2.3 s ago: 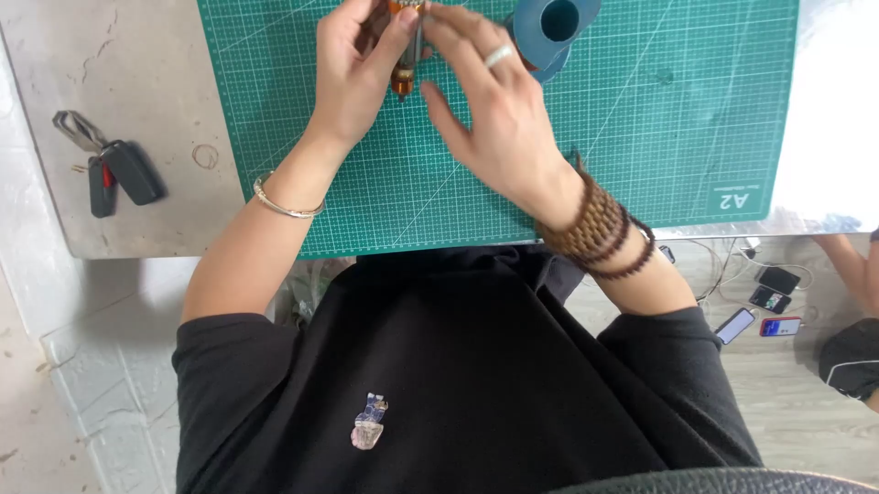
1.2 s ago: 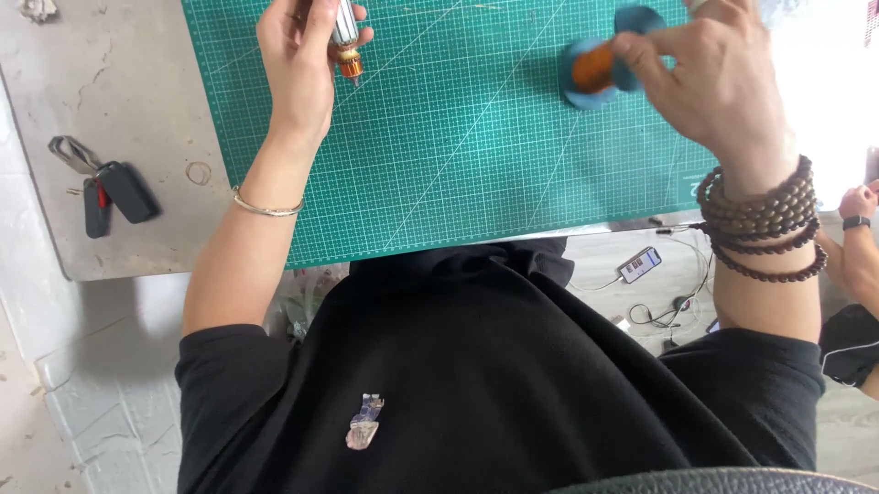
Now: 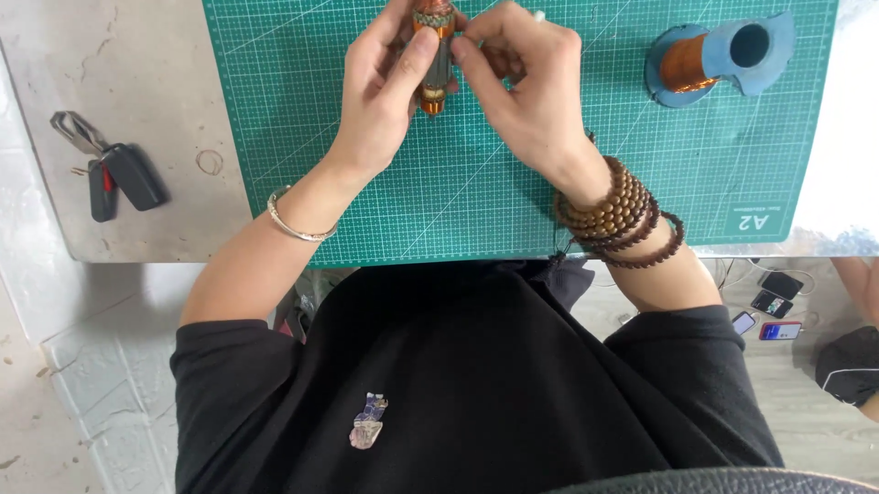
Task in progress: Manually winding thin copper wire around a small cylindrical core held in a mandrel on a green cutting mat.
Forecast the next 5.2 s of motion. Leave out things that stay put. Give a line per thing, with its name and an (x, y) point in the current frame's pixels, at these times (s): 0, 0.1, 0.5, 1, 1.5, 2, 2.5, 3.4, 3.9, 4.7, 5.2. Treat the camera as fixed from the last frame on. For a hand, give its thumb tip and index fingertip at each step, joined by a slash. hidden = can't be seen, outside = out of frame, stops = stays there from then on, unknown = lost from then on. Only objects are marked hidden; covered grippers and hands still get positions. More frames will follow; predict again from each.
copper-wound cylindrical motor core: (435, 58) (437, 64) (427, 72) (422, 77) (433, 70) (425, 70) (428, 73) (422, 72) (437, 65) (433, 67) (425, 74)
left hand: (430, 37)/outside (429, 42)/outside (422, 60)/(454, 34) (437, 73)/(455, 38) (419, 39)/(453, 36) (426, 58)/(443, 57) (422, 36)/(447, 61) (430, 56)/(436, 46) (423, 41)/(438, 49) (417, 29)/(446, 39) (428, 64)/(443, 59)
right hand: (456, 38)/(469, 59) (461, 38)/(471, 58) (455, 53)/(468, 72) (451, 61)/(466, 81) (461, 50)/(473, 71) (455, 52)/(466, 77) (457, 51)/(468, 75) (456, 46)/(470, 76) (460, 41)/(468, 68) (456, 48)/(468, 72) (455, 53)/(461, 74)

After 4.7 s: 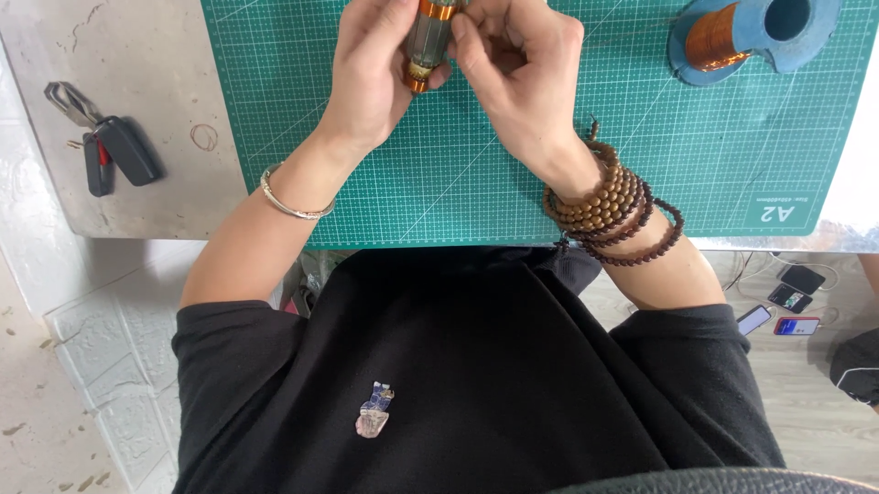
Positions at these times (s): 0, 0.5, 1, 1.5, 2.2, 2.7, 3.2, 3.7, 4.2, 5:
copper-wound cylindrical motor core: (430, 37) (423, 44) (419, 47) (425, 39) (418, 47) (419, 50) (423, 54) (421, 50) (424, 40) (427, 40)
left hand: outside/(445, 5) (425, 33)/(442, 28) (435, 34)/(436, 23) (406, 2)/(439, 15) (412, 24)/(425, 43) (420, 34)/(435, 29) (437, 21)/(441, 36) (418, 5)/(447, 30) outside/(439, 13) outside/(444, 23)
right hand: (456, 15)/(468, 42) (454, 21)/(460, 45) (450, 26)/(462, 51) (454, 14)/(462, 45) (450, 26)/(464, 56) (450, 33)/(465, 59) (449, 34)/(464, 60) (453, 27)/(465, 52) (458, 15)/(463, 44) (459, 10)/(482, 62)

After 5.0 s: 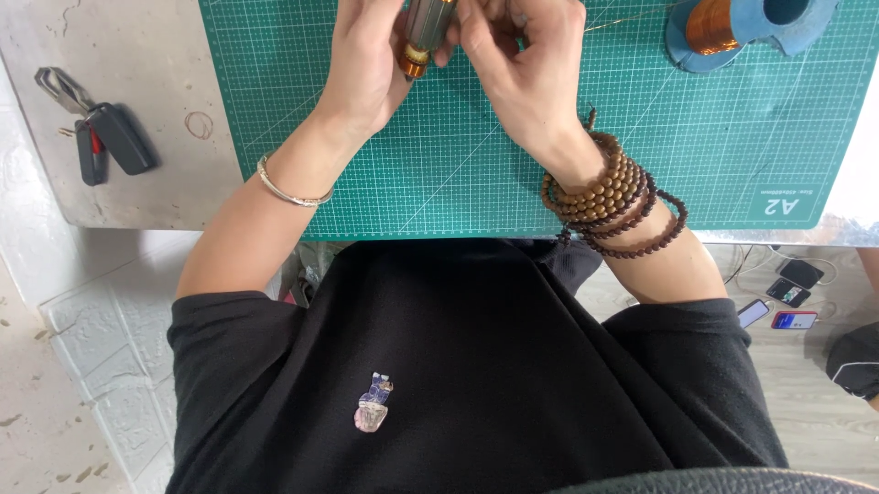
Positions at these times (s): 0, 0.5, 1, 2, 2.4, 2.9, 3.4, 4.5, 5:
left hand: outside/(446, 6) outside outside (431, 2)/(437, 4) outside outside outside outside outside
right hand: outside/(484, 47) outside/(468, 30) outside/(481, 37) outside/(473, 31) outside/(486, 35) outside/(473, 30) outside/(472, 32) outside/(484, 34) outside/(471, 25)

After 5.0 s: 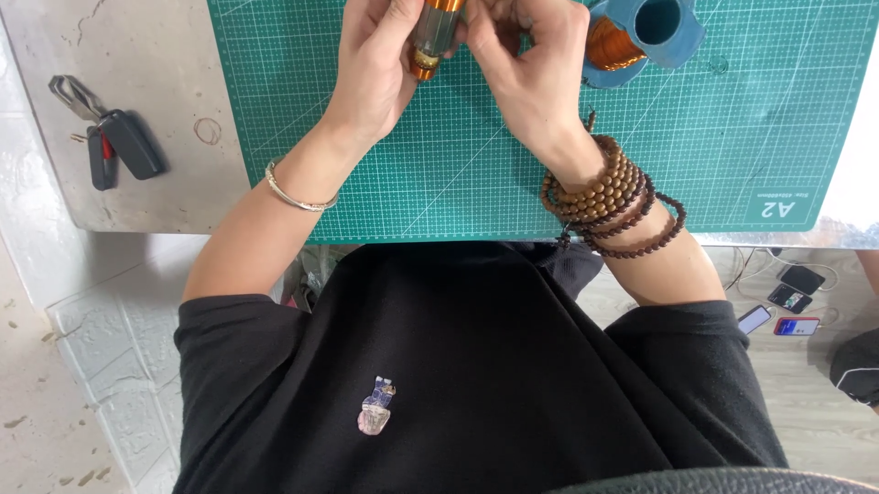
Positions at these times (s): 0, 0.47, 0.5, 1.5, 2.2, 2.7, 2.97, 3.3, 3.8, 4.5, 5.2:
copper-wound cylindrical motor core: (437, 29) (439, 29) (439, 29) (444, 28) (440, 24) (442, 19) (435, 22) (427, 31) (439, 23) (418, 12) outside
blue spool of copper wire: (628, 37) (628, 37) (628, 37) (628, 37) (628, 37) (628, 37) (628, 37) (628, 37) (628, 37) (596, 45) (714, 83)
right hand: outside/(473, 35) outside/(489, 38) outside/(486, 36) outside/(478, 33) outside/(483, 28) outside/(483, 25) outside/(476, 26) (465, 8)/(470, 36) (474, 4)/(478, 33) (599, 32)/(625, 50) (712, 47)/(739, 83)

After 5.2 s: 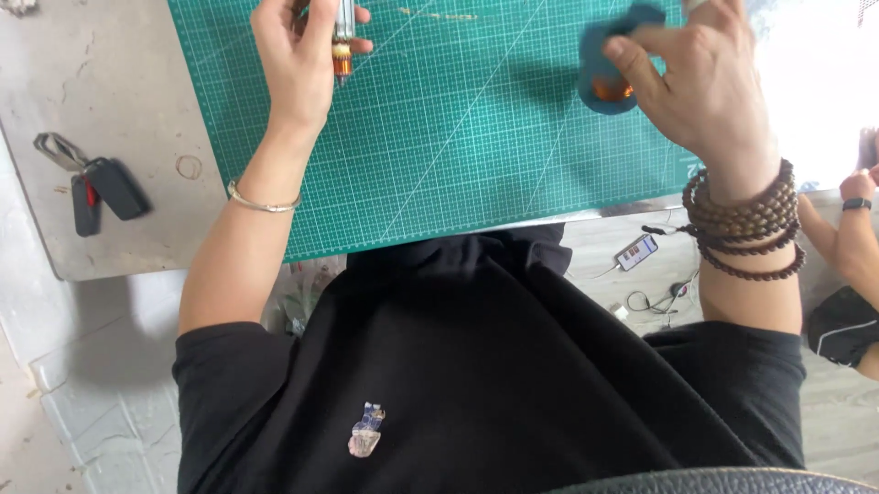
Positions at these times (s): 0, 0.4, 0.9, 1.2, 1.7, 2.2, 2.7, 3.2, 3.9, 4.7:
copper-wound cylindrical motor core: (343, 25) (343, 13) (362, 20) (368, 30) (385, 45) (373, 50) (379, 56) (381, 49) (379, 51) (385, 43)
blue spool of copper wire: (615, 66) (639, 60) (670, 13) stops
left hand: outside outside outside (366, 7)/outside (371, 21)/outside (382, 48)/(396, 5) (364, 21)/outside (372, 34)/outside (375, 39)/outside (363, 4)/outside
right hand: (607, 38)/(636, 65) (650, 19)/(689, 59) (548, 8)/(565, 3) (389, 25)/(393, 14) (395, 20)/(408, 31) (390, 44)/(407, 52) (398, 34)/(410, 42) (397, 35)/(412, 44) (400, 36)/(413, 47) (406, 20)/(420, 33)

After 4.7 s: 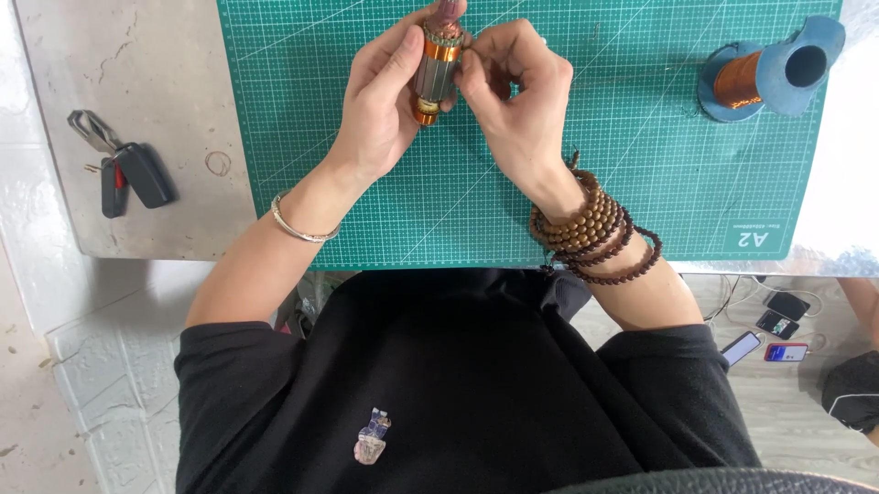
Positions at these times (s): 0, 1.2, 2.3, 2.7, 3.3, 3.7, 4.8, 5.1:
left hand: (419, 34)/(464, 8) (427, 61)/(458, 43) (437, 69)/(464, 26) (434, 60)/(462, 7) (430, 71)/(456, 26) (431, 53)/(461, 9) (437, 63)/(463, 40) (438, 70)/(461, 27)
right hand: (463, 53)/(476, 68) (453, 62)/(465, 75) (454, 64)/(467, 79) (461, 60)/(470, 72) (453, 62)/(463, 75) (456, 58)/(464, 72) (456, 56)/(466, 73) (449, 67)/(459, 81)

